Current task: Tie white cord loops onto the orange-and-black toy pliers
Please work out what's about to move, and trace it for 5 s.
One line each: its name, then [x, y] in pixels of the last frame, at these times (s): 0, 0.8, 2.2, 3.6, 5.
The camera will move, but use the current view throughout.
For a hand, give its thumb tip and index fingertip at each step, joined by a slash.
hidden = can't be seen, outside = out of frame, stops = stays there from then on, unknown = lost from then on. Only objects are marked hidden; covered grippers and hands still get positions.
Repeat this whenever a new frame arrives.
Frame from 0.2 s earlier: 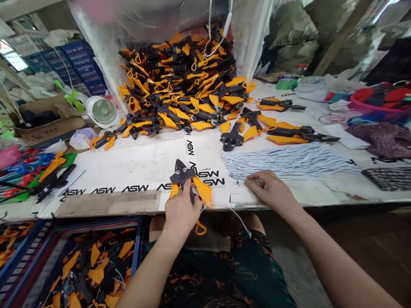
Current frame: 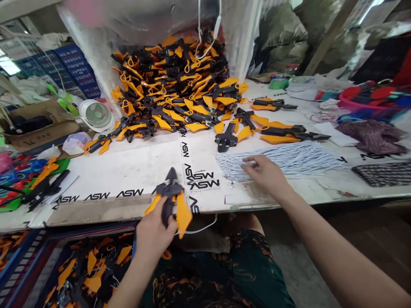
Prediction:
orange-and-black toy pliers: [229, 135] [174, 159] [183, 183] [180, 187] [178, 188]
white cord: hidden hidden [199, 212] [191, 214] [185, 214]
left hand: [168, 218]/[164, 199] [107, 266]/[108, 264] [192, 234]/[202, 229] [193, 219]/[190, 216] [185, 212]/[187, 219]
right hand: [242, 163]/[242, 160] [188, 166]/[191, 171] [205, 214]/[201, 216] [196, 213]/[195, 217] [193, 216]/[189, 215]

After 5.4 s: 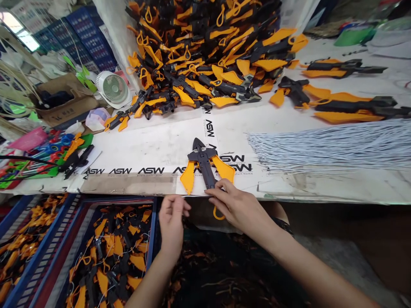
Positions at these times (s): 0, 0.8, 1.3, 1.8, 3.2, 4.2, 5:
white cord: [196, 197] [187, 196] [184, 194] [181, 186] [173, 196] [190, 199] [192, 205]
left hand: [182, 196]/[185, 202] [185, 196]/[183, 193] [184, 195]/[184, 190] [183, 190]/[187, 191] [162, 200]/[168, 209] [191, 204]/[187, 205] [191, 202]/[188, 207]
right hand: [214, 197]/[208, 192] [196, 185]/[197, 188] [191, 188]/[192, 189] [188, 192]/[182, 183] [179, 197]/[171, 190] [189, 198]/[192, 206] [194, 203]/[193, 209]

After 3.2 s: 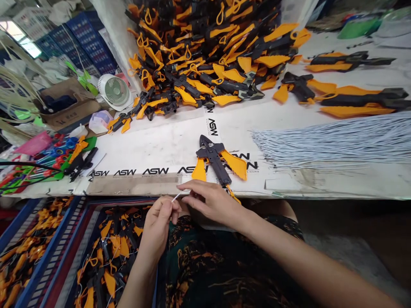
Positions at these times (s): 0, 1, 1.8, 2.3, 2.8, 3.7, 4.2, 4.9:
white cord: [179, 196] [197, 198] [199, 205] [198, 199] [200, 198] [202, 204] [204, 205] [242, 195]
left hand: [169, 200]/[174, 209] [197, 204]/[194, 205] [197, 201]/[195, 207] [194, 203]/[198, 205] [194, 206]/[201, 204] [195, 204]/[196, 207] [198, 207]/[200, 211] [254, 206]/[250, 180]
right hand: [185, 197]/[177, 190] [196, 198]/[199, 205] [201, 202]/[200, 208] [201, 200]/[203, 204] [200, 201]/[203, 208] [207, 201]/[210, 210] [209, 203]/[213, 210] [247, 189]/[241, 188]

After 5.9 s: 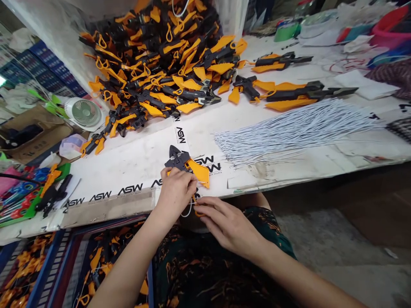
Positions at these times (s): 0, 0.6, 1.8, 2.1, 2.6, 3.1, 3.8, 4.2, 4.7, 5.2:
white cord: [188, 211] [205, 199] [223, 178] [199, 200] [189, 207] [194, 208] [195, 216] [195, 210] [196, 214] [190, 216]
left hand: [193, 180]/[196, 186] [199, 181]/[199, 187] [201, 183]/[207, 183] [196, 196]/[200, 193] [186, 209]/[193, 208] [191, 215]/[196, 213] [192, 213]/[195, 215] [189, 213]/[193, 216] [190, 219]/[198, 216] [185, 216]/[187, 221]
right hand: [206, 217]/[192, 209] [223, 199]/[214, 195] [256, 156]/[257, 159] [203, 197]/[200, 197] [193, 209]/[194, 210] [190, 210]/[196, 213] [190, 217]/[196, 219] [197, 213]/[198, 215] [195, 214]/[198, 218] [191, 215]/[196, 220]

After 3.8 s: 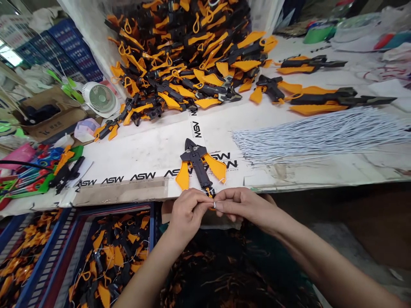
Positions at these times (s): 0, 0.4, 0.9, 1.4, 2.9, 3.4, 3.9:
orange-and-black toy pliers: [198, 166] [198, 166] [199, 166] [198, 167] [152, 189] hidden hidden
orange-and-black toy pliers: [271, 88] [271, 88] [271, 88] [271, 88] [271, 88] [271, 88] [238, 98]
orange-and-black toy pliers: [329, 92] [329, 92] [329, 92] [329, 92] [329, 92] [284, 104] [255, 111]
orange-and-black toy pliers: [335, 101] [335, 101] [335, 101] [335, 101] [335, 101] [335, 101] [263, 120]
white cord: [214, 204] [213, 200] [214, 204] [207, 205] [183, 223] hidden hidden
left hand: [211, 202]/[214, 204] [206, 202]/[209, 206] [208, 207]/[216, 206] [202, 204]/[203, 209] [160, 198]/[157, 184] unknown
right hand: [211, 204]/[213, 208] [215, 203]/[214, 205] [213, 203]/[214, 208] [209, 204]/[212, 210] [287, 147]/[282, 143] unknown

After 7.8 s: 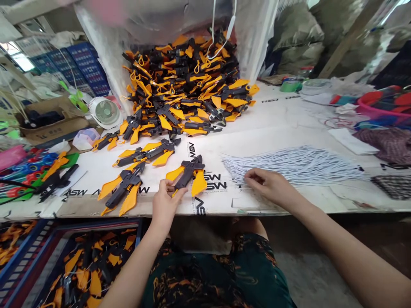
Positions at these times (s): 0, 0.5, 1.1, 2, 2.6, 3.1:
orange-and-black toy pliers: [187, 174] [196, 184] stops
white cord: [244, 178] [229, 199] [207, 213] stops
left hand: [184, 187]/[173, 184] [203, 213]/[198, 211] [204, 218]/[202, 216] [206, 217]/[204, 216] stops
right hand: [247, 179]/[244, 180] [226, 198]/[220, 200] [215, 213]/[210, 213] [211, 212]/[206, 215] stops

